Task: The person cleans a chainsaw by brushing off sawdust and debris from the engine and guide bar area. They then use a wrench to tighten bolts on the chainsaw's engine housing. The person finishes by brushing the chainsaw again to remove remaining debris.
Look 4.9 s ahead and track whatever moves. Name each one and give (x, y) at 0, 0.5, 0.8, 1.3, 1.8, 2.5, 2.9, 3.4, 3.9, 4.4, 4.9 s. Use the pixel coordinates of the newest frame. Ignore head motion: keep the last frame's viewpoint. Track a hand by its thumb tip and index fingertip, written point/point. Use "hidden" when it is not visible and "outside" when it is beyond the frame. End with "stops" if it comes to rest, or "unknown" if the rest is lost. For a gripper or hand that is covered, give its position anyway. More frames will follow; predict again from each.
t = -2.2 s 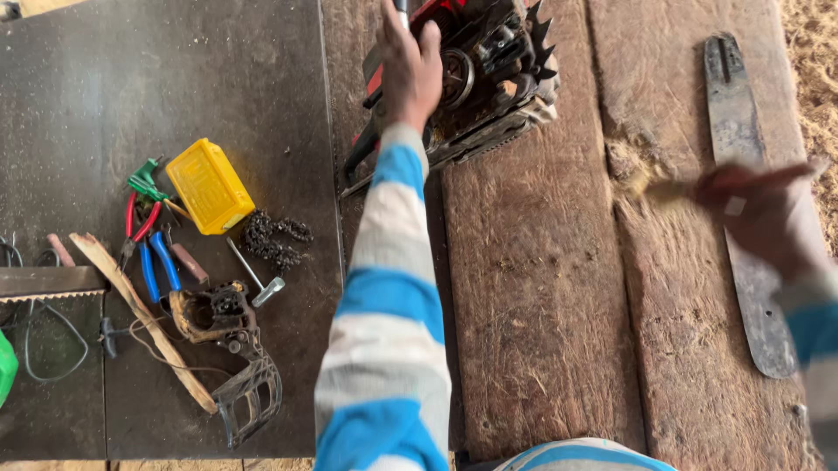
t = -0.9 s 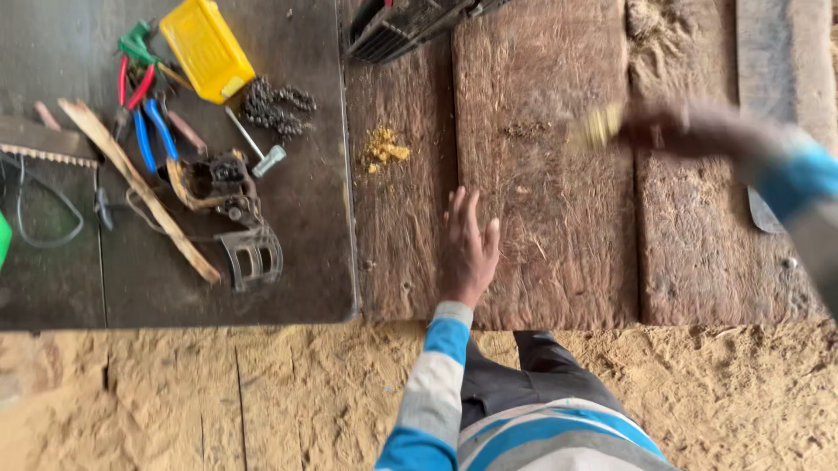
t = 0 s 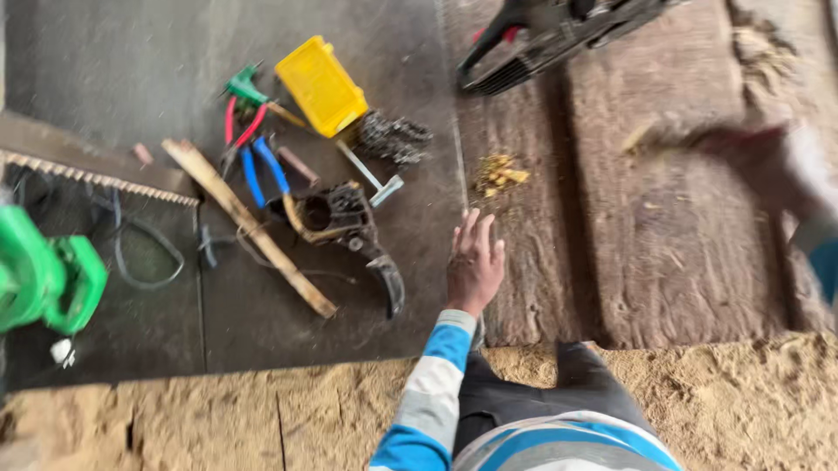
red-handled paintbrush: (687, 136) (652, 64) (599, 223) (521, 247) (509, 279) (485, 180) (546, 296) (586, 295) (617, 306) (529, 287) (633, 223)
left hand: (500, 242)/(489, 217) (507, 248)/(473, 237) (524, 271)/(479, 285) (504, 304)/(470, 322) (485, 329)/(458, 337) (480, 337)/(450, 338) (475, 330)/(441, 330) (480, 291)/(455, 285) (484, 287)/(462, 277) (488, 300)/(463, 289) (516, 256)/(492, 247)
right hand: (695, 152)/(696, 150) (663, 75)/(679, 68) (622, 141)/(600, 128) (513, 172)/(503, 175) (520, 255)/(524, 254) (504, 170)/(482, 180) (544, 254)/(521, 260) (581, 252)/(567, 259) (614, 270)/(593, 273) (540, 261)/(532, 263) (654, 184)/(636, 188)

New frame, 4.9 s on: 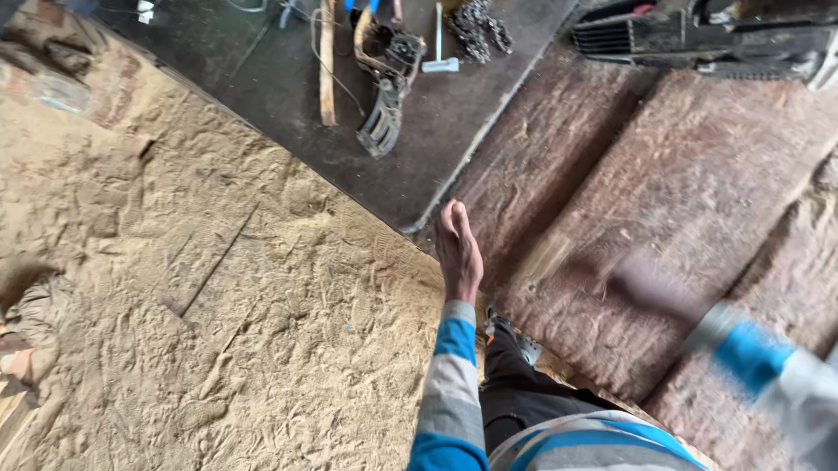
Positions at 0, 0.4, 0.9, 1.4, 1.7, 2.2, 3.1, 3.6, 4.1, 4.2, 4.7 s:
red-handled paintbrush: (576, 268) (770, 174) (804, 190) outside outside outside outside outside outside outside (798, 309)
left hand: (457, 207)/(454, 200) (516, 208)/(509, 202) (584, 201)/(576, 199) (642, 177)/(635, 179) (657, 171)/(650, 177) (689, 164)/(680, 169) (751, 273)/(732, 261) (756, 276)/(736, 259) (795, 311)/(782, 286) (813, 295)/(805, 268) (710, 7)/outside
right hand: (614, 247)/(601, 243) (769, 188)/(764, 173) (813, 197)/(814, 178) (834, 286)/(828, 272) (823, 358)/(815, 356) outside outside outside outside outside outside

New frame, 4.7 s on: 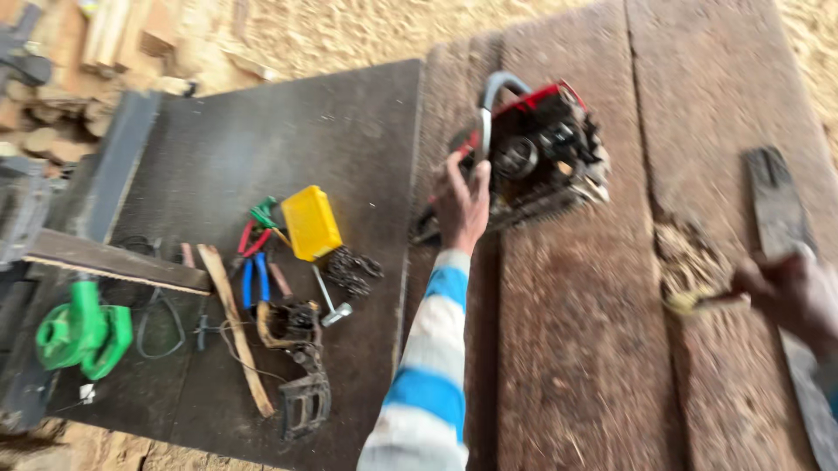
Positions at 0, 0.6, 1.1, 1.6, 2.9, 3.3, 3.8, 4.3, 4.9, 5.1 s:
red and black chainsaw body: (524, 160) (529, 157) (565, 180) (588, 220) (614, 231) (614, 231) (593, 214) (586, 196) (599, 176) (600, 178)
red-handled paintbrush: (720, 296) (726, 351) (759, 336) (723, 376) (740, 383) stops
silver T-shaped socket wrench: (327, 298) (327, 298) (327, 298) (327, 298) (304, 299) (480, 388) (679, 383) (723, 262) (679, 211) (703, 191)
left hand: (490, 168)/(465, 157) (503, 103)/(482, 107) (550, 142)/(521, 134) (640, 256)/(602, 242) (352, 305)/(346, 300) (511, 420)/(507, 402) (670, 267)/(668, 167) (606, 158)/(591, 80) (606, 114)/(585, 41) (606, 117)/(584, 42)
right hand: (754, 287)/(753, 290) (726, 354)/(723, 340) (788, 342)/(776, 337) (753, 363)/(771, 378) (459, 391)/(463, 377) (516, 372)/(508, 349) (663, 383)/(668, 349) (717, 275)/(718, 251) (684, 228)/(680, 211) (700, 224)/(696, 205)

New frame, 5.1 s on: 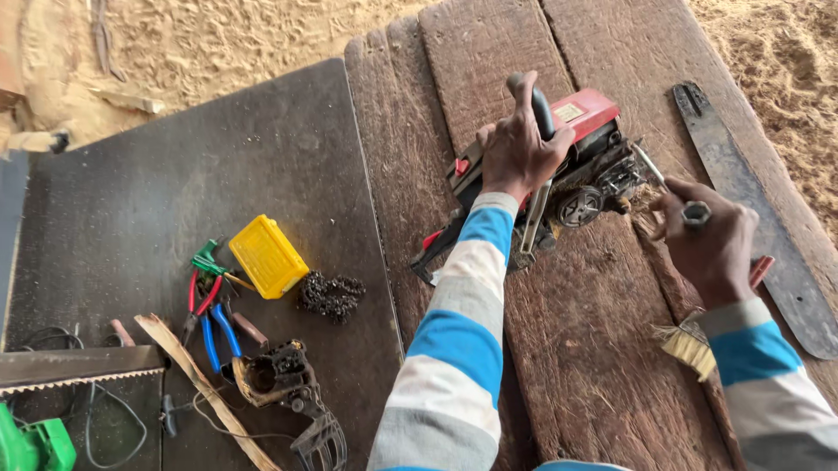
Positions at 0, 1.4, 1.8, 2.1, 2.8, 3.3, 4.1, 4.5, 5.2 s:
silver T-shaped socket wrench: (665, 183) (635, 198) (614, 216) (599, 227) (635, 203) (613, 204) (587, 210) (589, 230) (593, 229)
right hand: (658, 207)/(650, 191) (659, 217)/(638, 199) (629, 224)/(620, 216) (603, 222)/(599, 212) (632, 210)/(622, 201) (620, 196)/(613, 221) (587, 225)/(582, 212) (589, 236)/(579, 221) (598, 227)/(591, 206)

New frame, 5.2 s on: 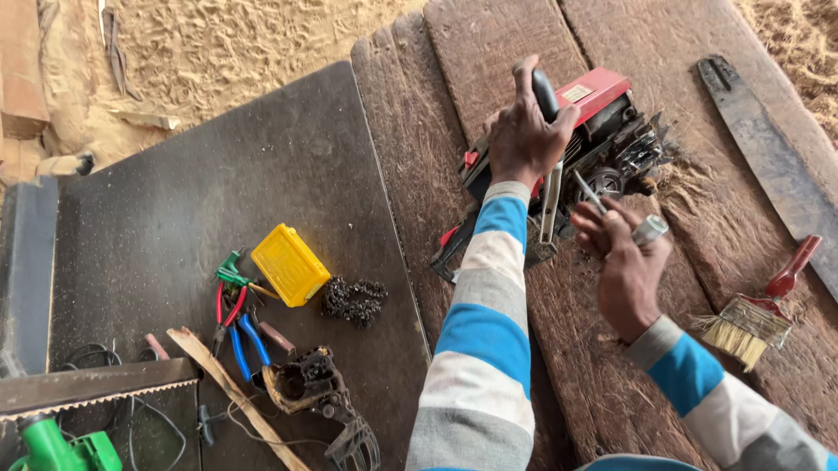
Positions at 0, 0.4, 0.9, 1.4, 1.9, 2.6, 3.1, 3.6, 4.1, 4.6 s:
red and black chainsaw body: (560, 160) (566, 154) (566, 154) (561, 154) (563, 155) (561, 156) (562, 155) (566, 156) (567, 150) (577, 151)
silver T-shaped socket wrench: (609, 212) (616, 246) (609, 243) (602, 253) (602, 238) (618, 255) (619, 255) (614, 253) (630, 235) (690, 200)
left hand: (570, 101)/(529, 48) (571, 99)/(533, 47) (571, 102)/(533, 48) (565, 99)/(529, 49) (558, 96)/(522, 50) (552, 89)/(518, 46) (552, 86)/(521, 45) (548, 92)/(519, 51) (536, 87)/(497, 53) (535, 92)/(496, 62)
right hand: (614, 210)/(606, 190) (614, 245)/(605, 224) (611, 248)/(604, 230) (602, 258)/(598, 236) (607, 250)/(601, 230) (622, 267)/(618, 243) (624, 272)/(616, 245) (625, 279)/(615, 245) (646, 260)/(632, 231) (701, 212)/(692, 200)

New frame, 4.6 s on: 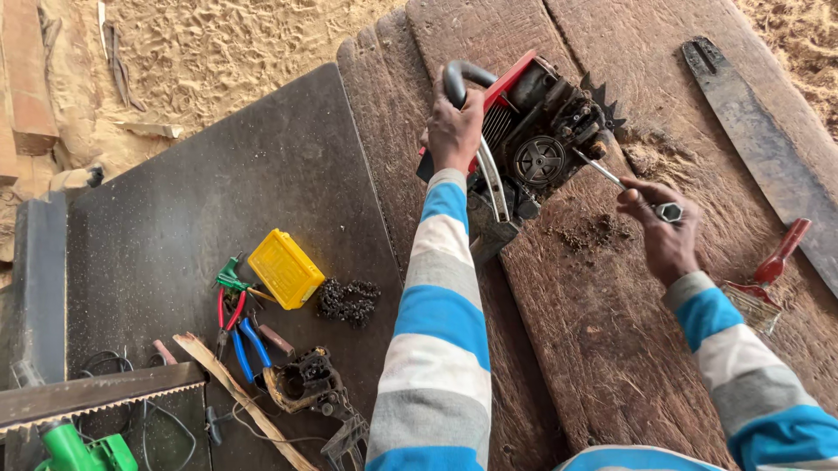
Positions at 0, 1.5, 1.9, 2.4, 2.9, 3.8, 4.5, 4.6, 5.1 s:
silver T-shaped socket wrench: (622, 184) (617, 208) (567, 223) (594, 199) (575, 217) (570, 204) stops
right hand: (631, 194)/(625, 184) (624, 211)/(616, 199) (578, 219)/(571, 211) (591, 211)/(583, 198) (578, 223)/(572, 210) (591, 222)/(570, 200) (595, 225)/(579, 208) (591, 223)/(572, 203) (585, 220)/(592, 222)

